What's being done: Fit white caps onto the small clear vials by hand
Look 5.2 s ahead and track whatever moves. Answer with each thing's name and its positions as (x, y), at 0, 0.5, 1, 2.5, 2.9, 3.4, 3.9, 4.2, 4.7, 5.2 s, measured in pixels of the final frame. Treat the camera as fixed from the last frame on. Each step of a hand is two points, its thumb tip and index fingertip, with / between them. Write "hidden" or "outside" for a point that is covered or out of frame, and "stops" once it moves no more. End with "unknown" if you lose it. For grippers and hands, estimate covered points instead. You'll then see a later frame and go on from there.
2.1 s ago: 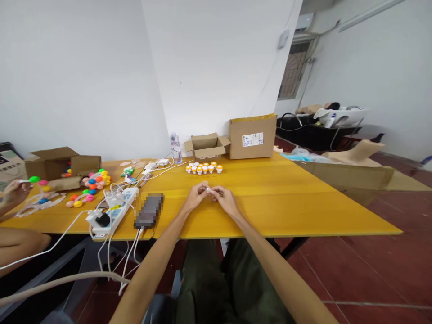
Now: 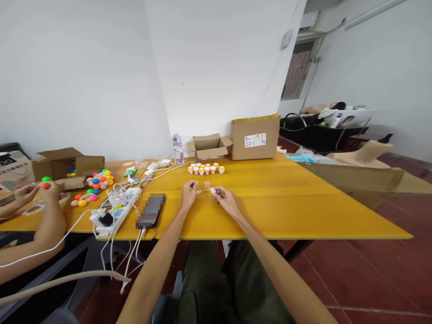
left hand: (199, 184)/(201, 186) (201, 193)/(202, 194) (209, 190)/(205, 191) (212, 194)/(210, 191) (213, 193)/(210, 194) (214, 196)/(214, 191) stops

